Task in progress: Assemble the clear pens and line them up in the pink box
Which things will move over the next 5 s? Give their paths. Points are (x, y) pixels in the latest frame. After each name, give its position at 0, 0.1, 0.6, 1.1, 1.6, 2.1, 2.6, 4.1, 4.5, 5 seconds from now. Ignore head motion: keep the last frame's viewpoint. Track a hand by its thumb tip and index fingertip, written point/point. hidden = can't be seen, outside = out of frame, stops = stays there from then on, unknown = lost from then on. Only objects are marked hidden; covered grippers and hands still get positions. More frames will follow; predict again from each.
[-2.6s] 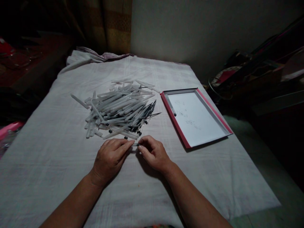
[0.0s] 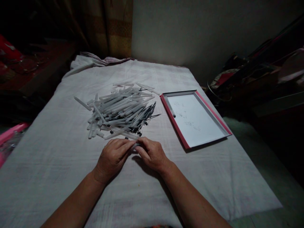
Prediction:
clear pen barrel: (133, 145) (133, 145) (129, 139) (129, 138) (127, 141) (131, 143) (134, 145) (172, 105) (171, 106) (175, 106)
clear pen cap: hidden hidden (100, 134) (105, 138) (107, 138) (118, 143) (122, 145) (169, 100) (169, 101) (172, 99)
left hand: (132, 149)/(137, 143) (132, 149)/(135, 142) (95, 135)/(100, 130) (104, 140)/(104, 136) (105, 140)/(105, 136) (118, 145)/(120, 142) (121, 148)/(124, 145) (115, 137)/(117, 132) (116, 137)/(117, 132) (92, 130)/(97, 137)
right hand: (136, 147)/(134, 146) (136, 147)/(134, 147) (143, 143)/(138, 144) (143, 142)/(139, 143) (143, 143)/(140, 146) (143, 145)/(140, 146) (144, 147)/(144, 153) (175, 110)/(174, 112) (173, 110)/(173, 111) (148, 117)/(145, 116)

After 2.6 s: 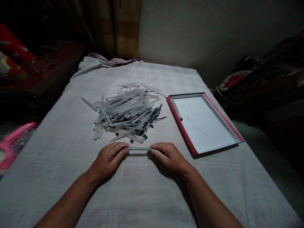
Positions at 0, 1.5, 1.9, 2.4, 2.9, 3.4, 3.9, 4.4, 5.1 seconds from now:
clear pen barrel: (140, 149) (178, 108) (178, 109) (183, 109) stops
clear pen cap: (128, 149) (176, 102) (176, 103) (179, 102) stops
clear pen barrel: hidden hidden hidden (98, 130) (111, 136) (126, 139) (122, 140) stops
thin black ink refill: hidden hidden hidden hidden (160, 119) (160, 119) (155, 120) (161, 119) (157, 125)
left hand: (126, 151)/(129, 148) (121, 139)/(122, 134) (121, 140)/(122, 134) (98, 132)/(102, 139) (109, 135)/(111, 139) (124, 144)/(126, 137) (123, 144)/(124, 140) stops
right hand: (150, 151)/(149, 157) (182, 113)/(180, 115) (180, 113)/(179, 113) (154, 120)/(151, 119) (136, 131)/(134, 130) (140, 140)/(138, 140) (156, 122)/(152, 119) (160, 119)/(161, 119) (151, 126)/(154, 126)

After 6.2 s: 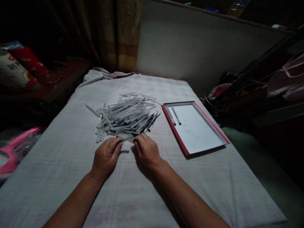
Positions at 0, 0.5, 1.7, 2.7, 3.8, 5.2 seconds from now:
clear pen barrel: (122, 141) (130, 144) (136, 139) (137, 140) stops
small black pen end plug: (134, 142) (148, 141) (146, 139) (146, 141) stops
left hand: (121, 145)/(123, 140) (128, 148)/(129, 143) (132, 143)/(134, 138) (133, 144)/(135, 140) stops
right hand: (135, 143)/(132, 143) (150, 142)/(147, 139) (145, 140)/(145, 138) (146, 141)/(145, 144) (145, 143)/(144, 142) (146, 141)/(145, 147)

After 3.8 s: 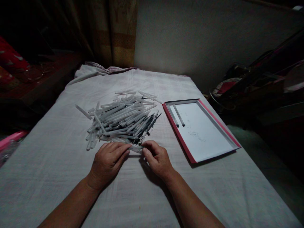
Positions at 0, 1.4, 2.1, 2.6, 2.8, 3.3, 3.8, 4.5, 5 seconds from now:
clear pen barrel: (133, 147) (133, 149) (134, 149) (134, 148) (139, 146) (144, 136) (144, 140) (142, 144) (141, 143)
small black pen end plug: (143, 148) (144, 148) (150, 147) (155, 146) (157, 146) (159, 140) (163, 140) (162, 142) (161, 143)
left hand: (128, 152)/(130, 147) (128, 153)/(131, 148) (130, 153)/(132, 148) (129, 154)/(133, 145) (124, 148)/(126, 135) (126, 145)/(128, 141) (124, 146)/(124, 141) stops
right hand: (143, 150)/(142, 149) (145, 148)/(144, 154) (145, 148)/(145, 156) (141, 153)/(138, 152) (150, 147)/(148, 148) (157, 142)/(153, 138) (157, 141)/(156, 140) (155, 142)/(154, 142) (154, 142)/(152, 143)

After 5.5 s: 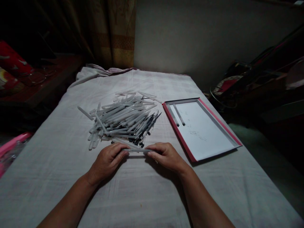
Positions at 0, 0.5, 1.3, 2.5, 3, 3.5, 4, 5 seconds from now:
clear pen barrel: (139, 151) (138, 150) (185, 106) (176, 113) (176, 114) (179, 115) stops
clear pen cap: (128, 150) (129, 151) (177, 99) (173, 108) stops
left hand: (127, 152)/(129, 151) (129, 152)/(131, 152) (123, 142)/(125, 137) (125, 143)/(127, 139) (124, 144)/(127, 139) (125, 143)/(127, 139) (124, 144)/(127, 140) (122, 145)/(125, 140)
right hand: (148, 154)/(143, 152) (146, 153)/(140, 155) (191, 115)/(187, 113) (179, 117)/(176, 115) (179, 117)/(177, 114) (149, 125)/(143, 123) (145, 126)/(142, 126) (147, 136)/(143, 135)

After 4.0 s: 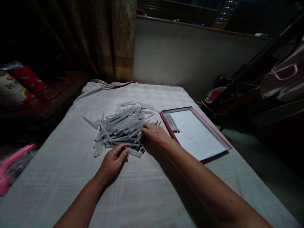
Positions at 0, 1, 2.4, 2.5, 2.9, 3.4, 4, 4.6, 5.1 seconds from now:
clear pen barrel: hidden (126, 151) (128, 148) (129, 148) (129, 148) (126, 147) (129, 146) (133, 149) (134, 149)
thin black ink refill: hidden (145, 140) (156, 136) (156, 136) (149, 137) hidden hidden hidden hidden
small black pen end plug: hidden hidden hidden hidden hidden (145, 147) (152, 141) (144, 149) (143, 149)
right hand: (145, 133)/(142, 133) (148, 143)/(144, 142) (167, 131)/(168, 131) (166, 131)/(168, 131) (159, 133)/(159, 135) (147, 147)/(142, 143) (152, 143)/(151, 142) (144, 151)/(143, 149) (145, 151)/(141, 149)

